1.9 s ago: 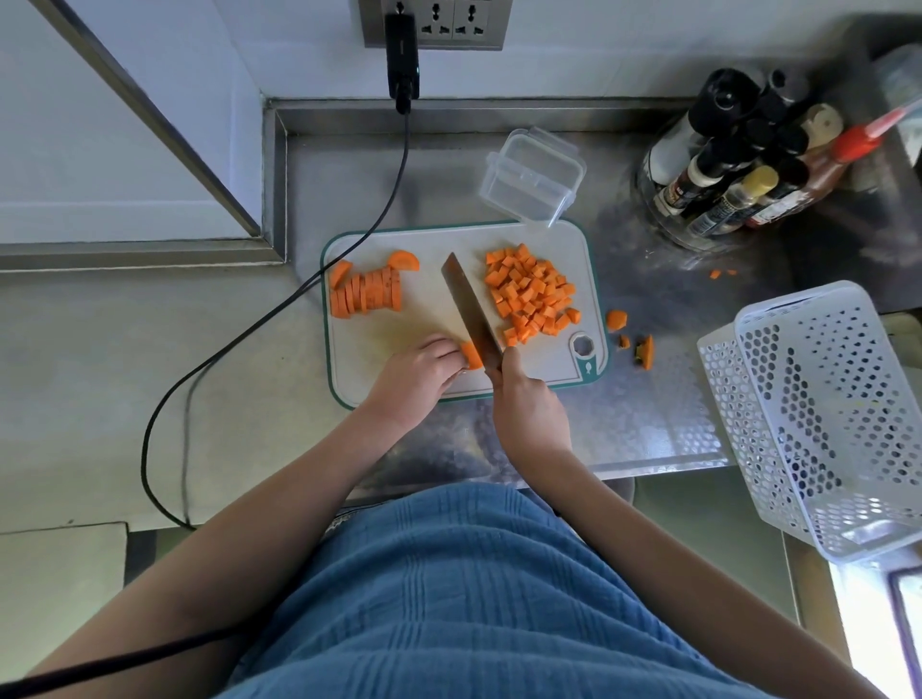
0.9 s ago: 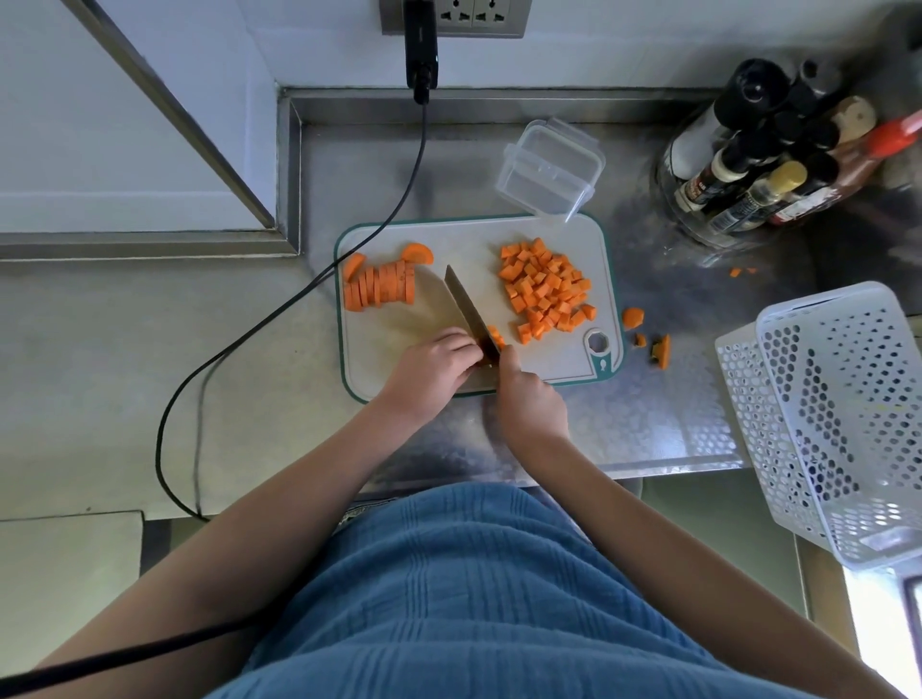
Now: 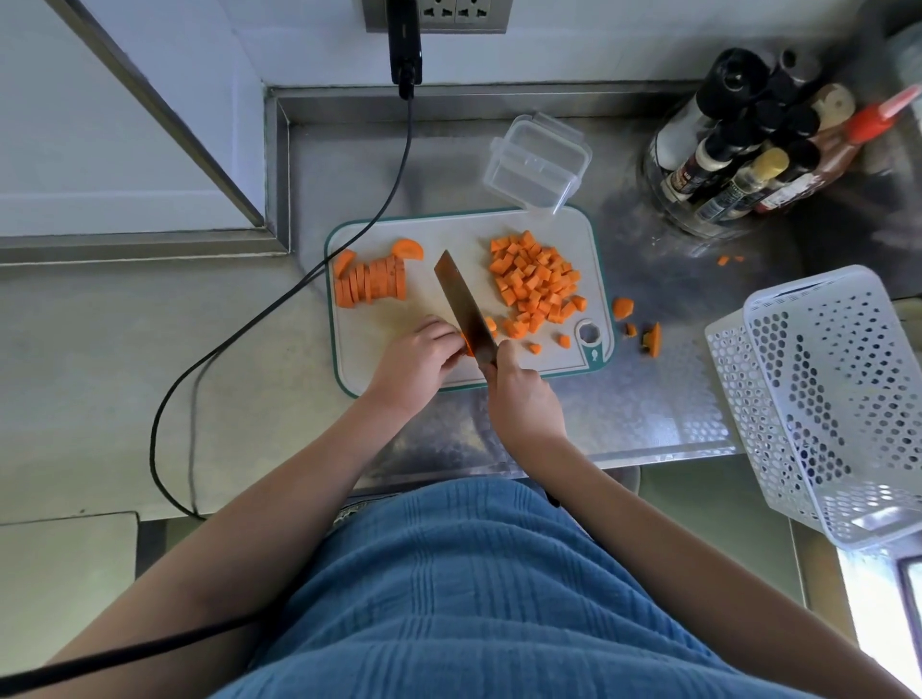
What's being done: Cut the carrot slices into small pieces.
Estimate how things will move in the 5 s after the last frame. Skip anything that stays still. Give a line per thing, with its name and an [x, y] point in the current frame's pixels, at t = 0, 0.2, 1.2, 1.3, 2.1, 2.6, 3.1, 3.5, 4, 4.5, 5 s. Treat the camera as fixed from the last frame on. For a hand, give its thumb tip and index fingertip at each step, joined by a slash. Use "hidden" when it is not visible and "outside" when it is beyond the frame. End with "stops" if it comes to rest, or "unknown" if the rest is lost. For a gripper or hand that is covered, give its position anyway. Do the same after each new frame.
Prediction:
steel cleaver with black handle: [470, 316] [467, 318] [511, 318] [500, 321] [534, 347] [543, 347] [531, 348] [521, 344] [567, 300] [539, 300] [532, 316]
stack of carrot slices: [393, 278] [393, 278] [393, 278] [393, 278] [393, 278] [393, 278] [393, 278] [393, 278] [393, 278] [416, 257] [426, 264]
left hand: [456, 354]/[457, 353] [457, 354]/[458, 351] [458, 314]/[464, 306] [435, 320]/[438, 311] [470, 322]/[490, 310] [514, 307]/[524, 304] [451, 263]/[464, 260] [424, 365]/[417, 361] [498, 408]/[518, 403] [414, 261]/[412, 230] [429, 264]/[422, 248]
right hand: [491, 364]/[497, 360] [497, 373]/[498, 362] [525, 353]/[534, 360] [517, 360]/[528, 368] [565, 389]/[572, 334] [582, 384]/[580, 336] [572, 369]/[585, 342] [555, 355]/[557, 346] [591, 339]/[609, 346] [560, 345]/[574, 352] [551, 359]/[561, 366]

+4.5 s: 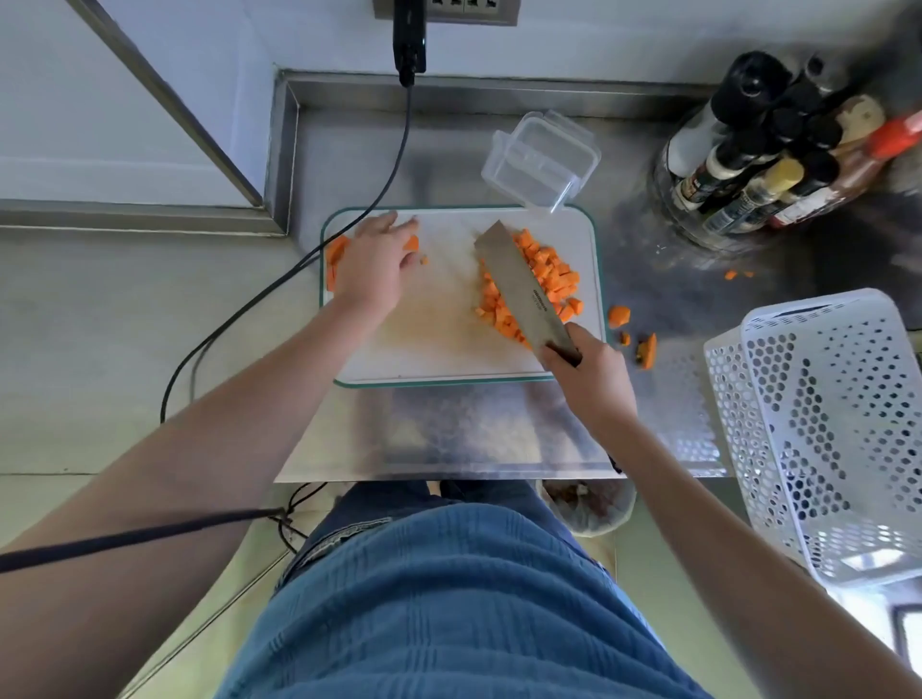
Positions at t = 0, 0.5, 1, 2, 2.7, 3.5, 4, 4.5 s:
steel cleaver with black handle: [527, 300] [520, 316] [509, 315] [495, 312] [491, 315] [489, 313] stops
stack of carrot slices: [409, 248] [419, 255] [404, 270] [399, 258] [397, 265] [410, 268] [412, 272] [444, 318]
left hand: [407, 251]/[408, 220] [423, 256]/[417, 239] [406, 277]/[410, 271] [398, 277]/[398, 255] [404, 293]/[400, 244] [402, 297]/[423, 246] [410, 288]/[422, 262] [458, 338]/[443, 307]
right hand: [545, 348]/[558, 356] [535, 361]/[546, 369] [526, 363]/[536, 374] [509, 356]/[516, 359] [506, 358]/[514, 363] [505, 357]/[512, 362] [504, 354]/[511, 356] [495, 363]/[499, 367]

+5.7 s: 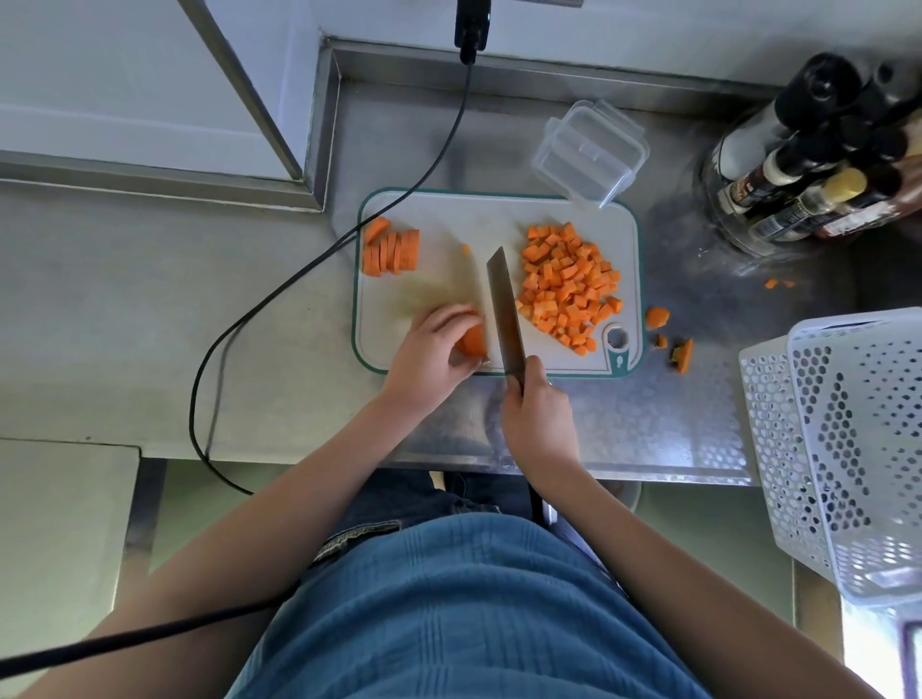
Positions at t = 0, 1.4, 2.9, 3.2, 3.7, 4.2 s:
steel cleaver with black handle: [509, 323] [484, 303] [563, 317] [558, 307] [574, 314] [535, 319]
carrot strip: hidden hidden [490, 261] [490, 261] [495, 268] [474, 318]
left hand: [478, 359]/[476, 316] [447, 320]/[438, 348] [451, 355]/[468, 332] [481, 355]/[469, 318] [490, 274]/[493, 270] [470, 317]/[478, 306]
right hand: [514, 376]/[517, 383] [495, 355]/[499, 367] [562, 356]/[566, 372] [557, 346]/[560, 363] [572, 355]/[574, 368] [539, 361]/[540, 374]

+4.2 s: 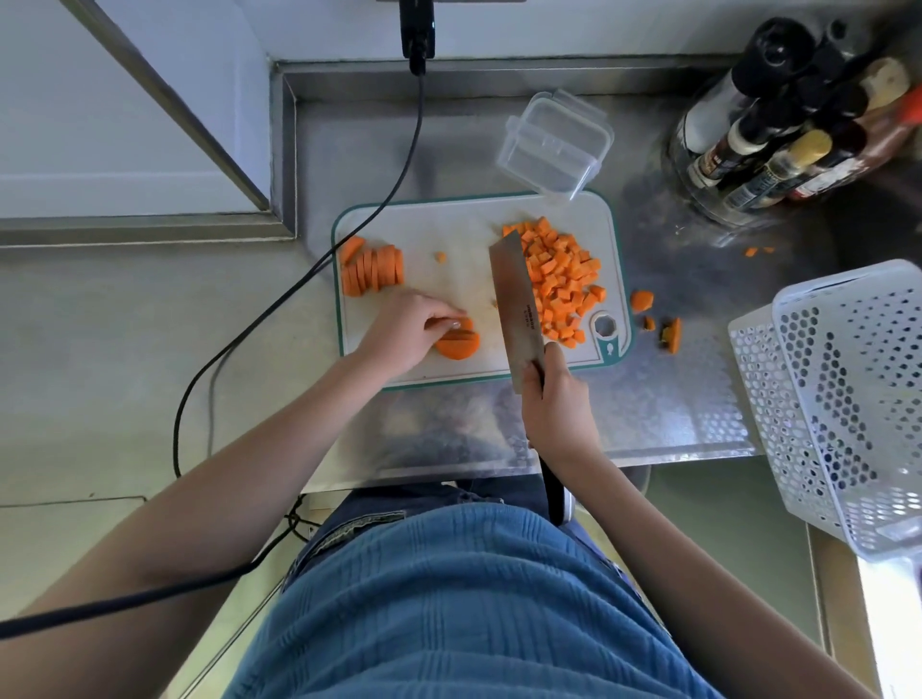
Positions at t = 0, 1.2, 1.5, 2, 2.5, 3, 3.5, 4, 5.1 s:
steel cleaver with black handle: [520, 320] [479, 300] [503, 291] [470, 298] [460, 303] [501, 279] [541, 340] [496, 326] [526, 316]
stack of carrot slices: [458, 342] [468, 339] [467, 337] [465, 339] [464, 339] [496, 320] hidden hidden hidden
left hand: [456, 324]/[463, 312] [467, 346]/[462, 337] [474, 350]/[465, 324] [457, 347]/[457, 332] [451, 348]/[448, 344] [481, 325]/[476, 319] [521, 330]/[516, 337] [369, 301]/[387, 287] [397, 280]/[393, 228]
right hand: [529, 361]/[533, 374] [501, 359]/[498, 350] [514, 343]/[518, 344] [489, 352]/[493, 340] [488, 368]/[487, 348] [528, 335]/[536, 326] [576, 403]/[585, 342] [522, 363]/[539, 367] [564, 350]/[560, 357]

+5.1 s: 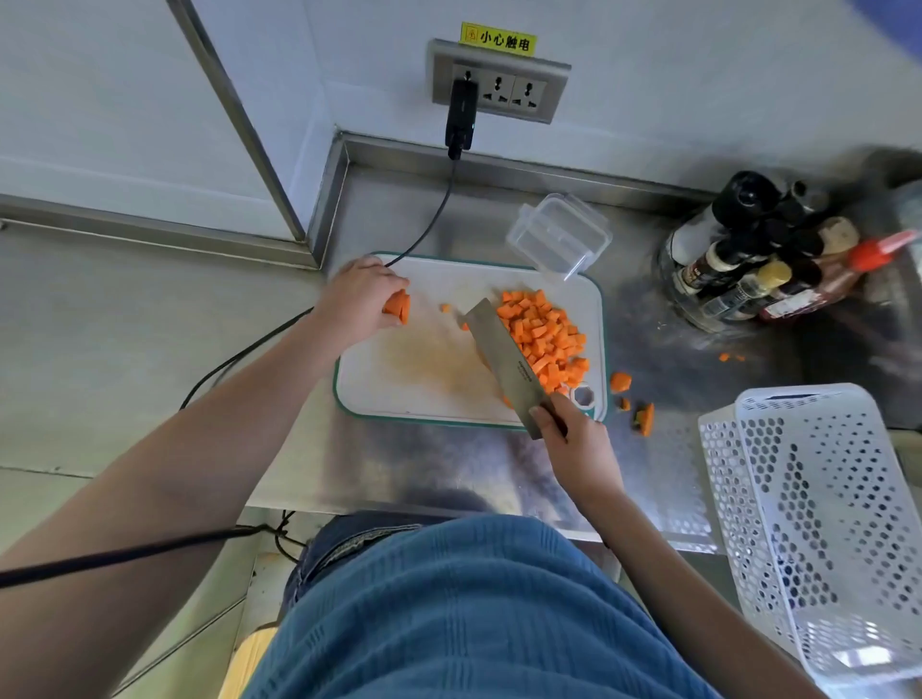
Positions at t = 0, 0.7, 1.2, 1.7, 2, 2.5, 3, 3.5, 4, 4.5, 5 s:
steel cleaver with black handle: [510, 372] [508, 380] [494, 389] [486, 362] [466, 350] [462, 347] [460, 345] [481, 337] [544, 371] [478, 347] [457, 349]
stack of carrot slices: [398, 306] [421, 305] [432, 393] [456, 378] [454, 377] [456, 380] [458, 383] [462, 379] [465, 385] [447, 383] [444, 382]
left hand: [401, 321]/[407, 276] [425, 325]/[421, 297] [432, 413]/[431, 366] [456, 397]/[445, 368] [431, 372]/[424, 389] [441, 372]/[430, 381] [443, 372]/[434, 377] [444, 372]/[434, 377] [446, 396]/[461, 380] [439, 400]/[438, 369] [441, 395]/[436, 382]
right hand: [540, 410]/[536, 416] [533, 420]/[531, 425] [522, 428]/[519, 437] [497, 400]/[500, 392] [481, 395]/[484, 387] [480, 399]/[482, 392] [480, 399]/[480, 394] [490, 372]/[494, 382] [548, 406]/[547, 417] [490, 385]/[498, 389] [486, 406]/[483, 394]

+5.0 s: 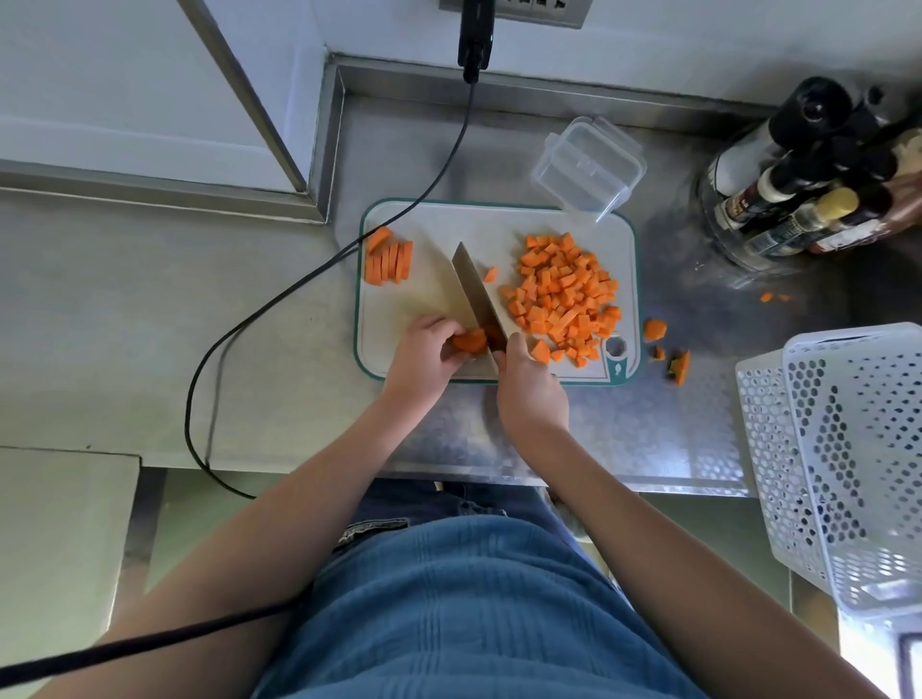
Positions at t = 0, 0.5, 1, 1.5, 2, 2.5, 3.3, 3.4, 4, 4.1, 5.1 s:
steel cleaver with black handle: [483, 306] [485, 300] [474, 308] [487, 294] [474, 304] [524, 288] [510, 297] [506, 298] [504, 311] [501, 310] [495, 304]
stack of carrot slices: [470, 340] [470, 342] [466, 341] [479, 340] [473, 340] [505, 326] hidden hidden hidden hidden hidden
left hand: [468, 354]/[461, 340] [461, 355]/[454, 337] [460, 351]/[454, 343] [468, 353]/[463, 337] [463, 347]/[458, 343] [507, 333]/[496, 331] [437, 351]/[431, 330] [409, 321]/[410, 294] [403, 283]/[424, 246] [402, 277]/[414, 246] [408, 271]/[404, 245]
right hand: [515, 364]/[512, 351] [507, 350]/[510, 350] [507, 364]/[507, 354] [508, 343]/[517, 341] [493, 349]/[505, 353] [537, 331]/[547, 340] [535, 336]/[543, 343] [533, 340]/[541, 352] [520, 355]/[525, 365] [516, 352]/[522, 364] [509, 349]/[512, 365]

